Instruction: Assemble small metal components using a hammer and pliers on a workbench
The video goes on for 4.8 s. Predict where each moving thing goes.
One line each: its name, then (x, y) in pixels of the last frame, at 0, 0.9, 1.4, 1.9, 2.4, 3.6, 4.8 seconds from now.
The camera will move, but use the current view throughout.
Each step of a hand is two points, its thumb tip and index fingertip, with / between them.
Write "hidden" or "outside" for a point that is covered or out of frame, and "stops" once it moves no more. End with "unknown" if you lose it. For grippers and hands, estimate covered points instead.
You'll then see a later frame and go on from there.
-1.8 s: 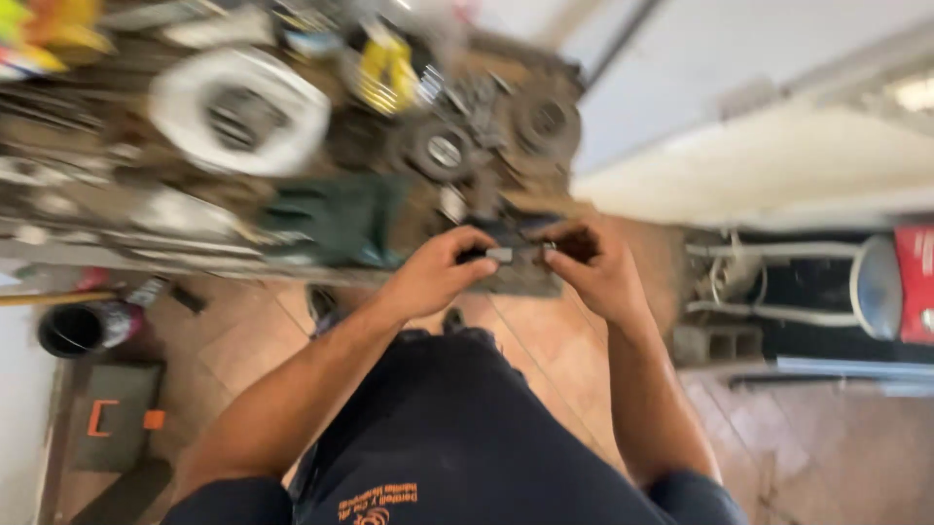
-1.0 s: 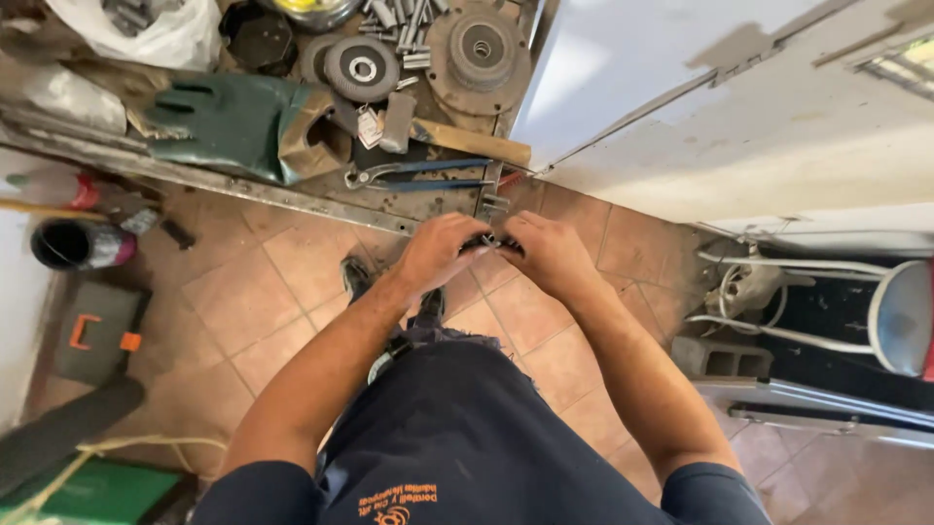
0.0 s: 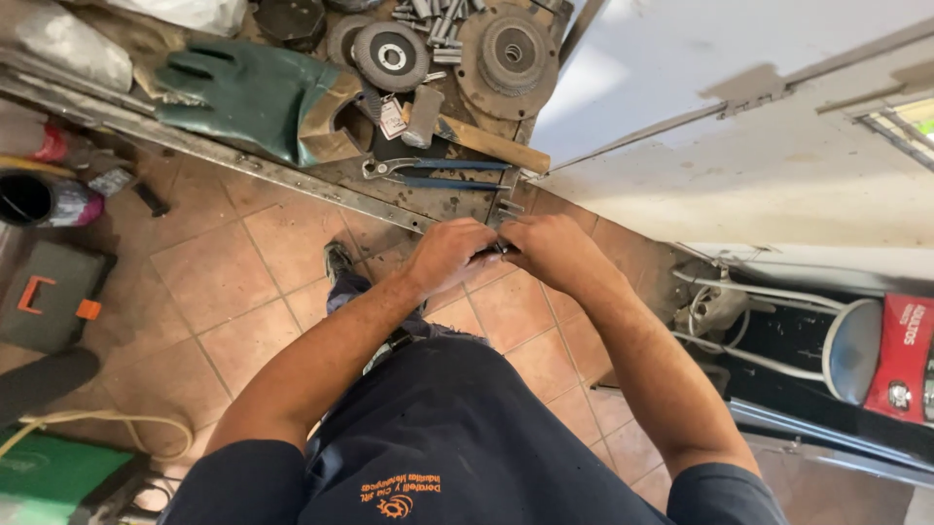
small steel barrel hinge: (489, 249) (489, 251) (491, 249) (491, 249) (489, 244) (412, 343) outside
short steel pin: (504, 248) (503, 250) (505, 248) (506, 247) (501, 242) hidden outside
left hand: (495, 257)/(498, 244) (498, 256)/(499, 244) (498, 255)/(501, 242) (497, 255)/(501, 241) (495, 253)/(503, 239) (425, 356)/(425, 334) outside
right hand: (509, 262)/(507, 242) (504, 262)/(514, 247) (506, 262)/(512, 246) (504, 263)/(519, 245) (503, 255)/(513, 239) (466, 349)/(470, 337) outside

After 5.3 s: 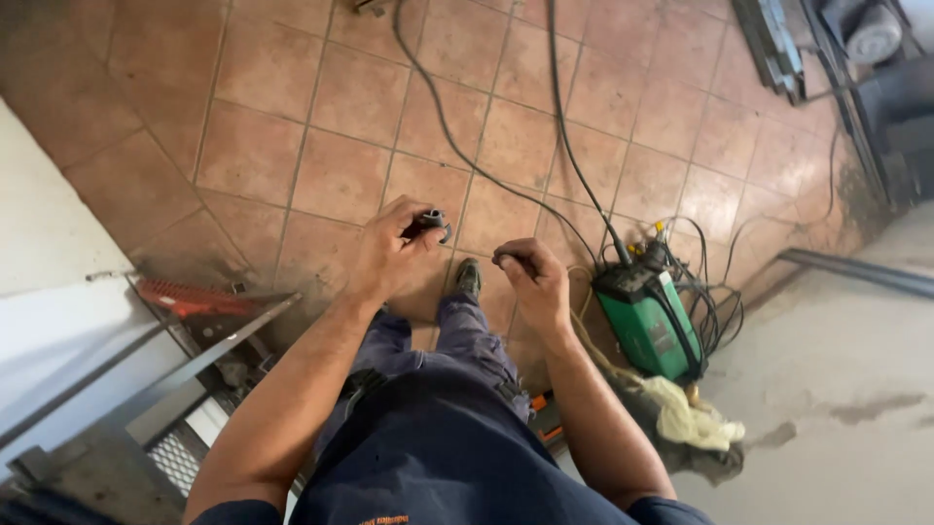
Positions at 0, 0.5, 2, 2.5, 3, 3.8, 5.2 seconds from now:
small steel barrel hinge: (430, 223) (431, 170) (285, 183) (84, 480) (94, 418) (74, 426) (67, 438)
short steel pin: (499, 260) (475, 175) (338, 168) (246, 284) (33, 426) (38, 440) (51, 425)
left hand: (450, 232)/(437, 208) (438, 167)/(431, 165) (294, 181)/(279, 173) (93, 459)/(70, 475) (102, 403)/(65, 419) (74, 416)/(53, 432) (65, 425)/(43, 447)
right hand: (503, 257)/(502, 251) (475, 171)/(476, 166) (327, 155)/(323, 155) (249, 288)/(231, 280) (50, 433)/(24, 431) (38, 423)/(22, 445) (59, 411)/(34, 422)

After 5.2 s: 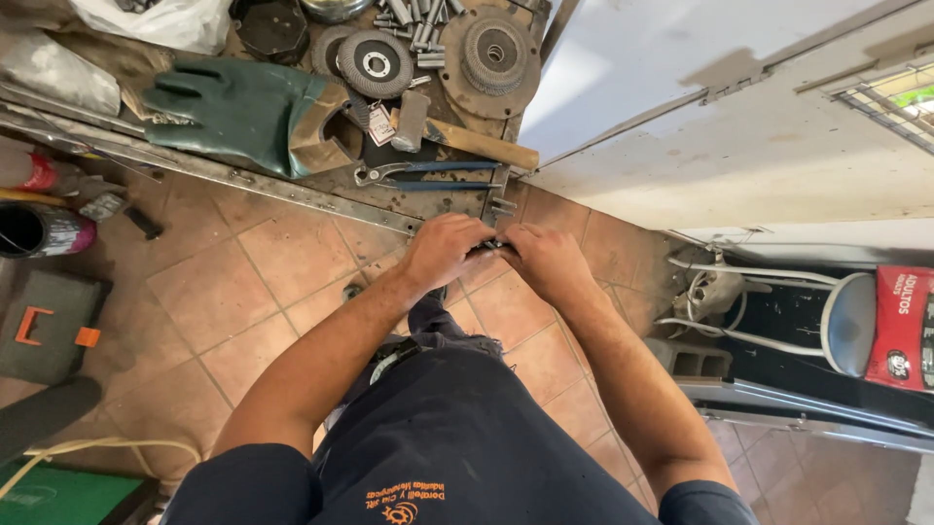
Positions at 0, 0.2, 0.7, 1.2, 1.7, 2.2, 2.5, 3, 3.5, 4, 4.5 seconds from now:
wooden-handled hammer: (460, 139) (460, 139) (460, 139) (460, 139) (453, 136) (596, 204) (552, 271) (555, 269) (543, 273) (553, 272) (554, 267)
right hand: (501, 255)/(510, 243) (501, 255)/(511, 244) (497, 254)/(503, 241) (513, 245)/(520, 217) (460, 163)/(461, 124) (576, 242)/(603, 227) (543, 294)/(557, 278) (541, 294)/(558, 274) (531, 292)/(546, 281) (543, 293)/(556, 280) (542, 286)/(560, 270)

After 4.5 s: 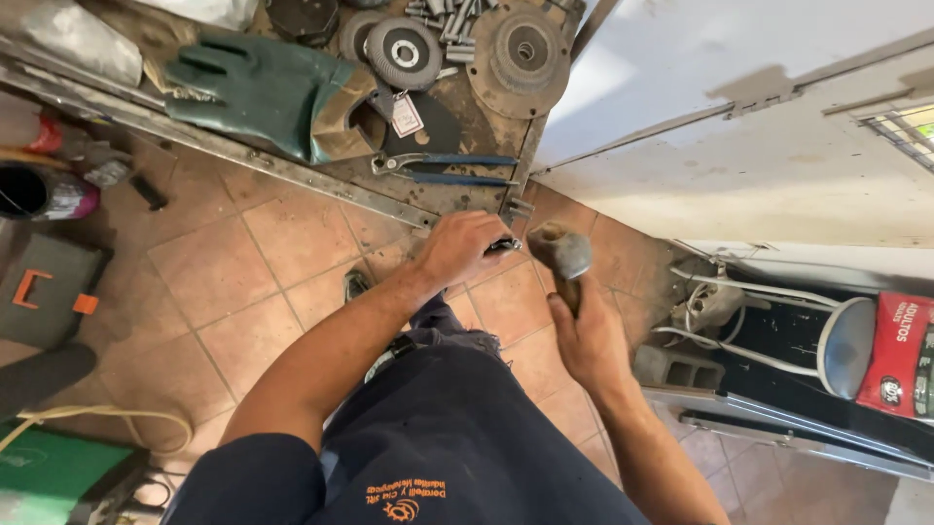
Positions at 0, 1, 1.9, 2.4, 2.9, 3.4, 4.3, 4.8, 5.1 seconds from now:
wooden-handled hammer: (566, 276) (498, 155) stops
right hand: (553, 294)/(571, 279) (503, 183)/(514, 146) (524, 242)/(539, 260) (505, 239)/(517, 236) (516, 251)/(518, 237) (514, 252)/(511, 243) (510, 258)/(508, 238) (527, 217)/(545, 195) (505, 191)/(520, 159)

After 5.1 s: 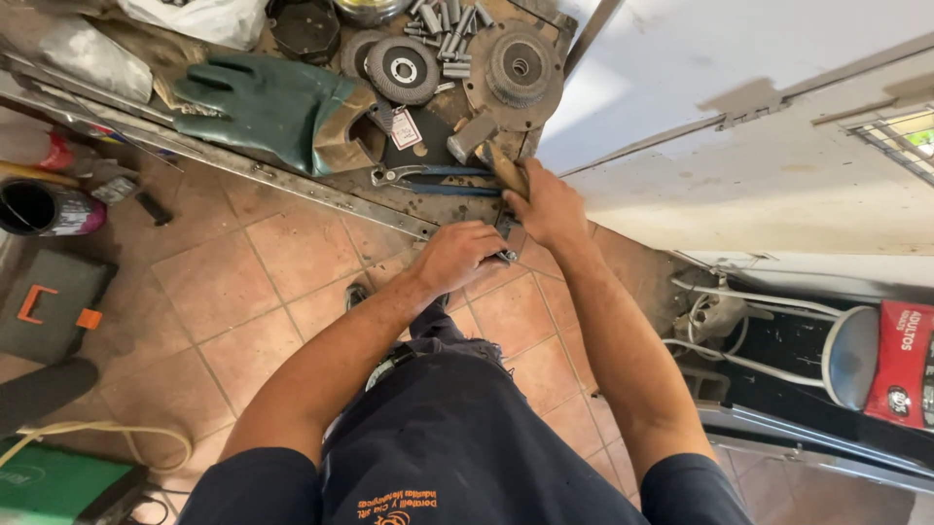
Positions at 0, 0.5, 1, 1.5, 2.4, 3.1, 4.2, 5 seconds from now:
wooden-handled hammer: (504, 168) (554, 277) (554, 280) (548, 276) (574, 274) (563, 278) (520, 162) (579, 296)
small steel barrel hinge: (504, 257) (495, 257) (498, 257) (497, 256) (502, 254) (502, 253) (489, 215) outside
left hand: (505, 264)/(502, 251) (508, 259)/(504, 252) (505, 259)/(505, 250) (504, 262)/(502, 250) (502, 261)/(504, 250) (505, 265)/(505, 250) (491, 230)/(488, 216) outside
right hand: (505, 198)/(520, 167) (546, 304)/(562, 277) (547, 302)/(561, 291) (543, 297)/(558, 281) (565, 297)/(581, 277) (552, 297)/(565, 285) (515, 201)/(515, 188) outside

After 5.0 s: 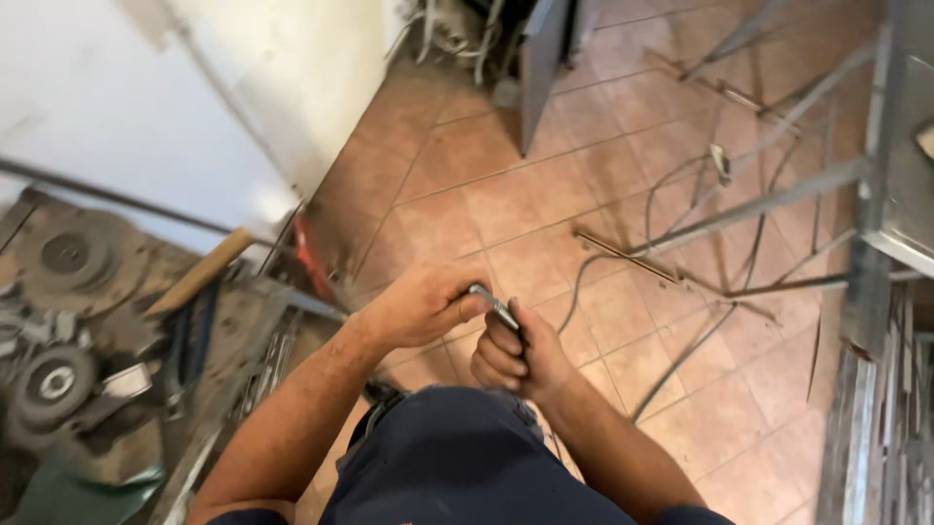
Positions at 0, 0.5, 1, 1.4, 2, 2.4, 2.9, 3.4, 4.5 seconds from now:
small steel barrel hinge: (496, 306) (768, 382) (927, 390) outside outside outside outside outside outside
left hand: (493, 301)/(490, 301) (757, 364)/(731, 373) (921, 413)/(915, 402) outside outside outside outside (930, 260)/(932, 250) (929, 259)/outside
right hand: (523, 298)/(518, 345) (753, 381)/(729, 395) (922, 413)/(860, 406) outside outside outside outside outside outside

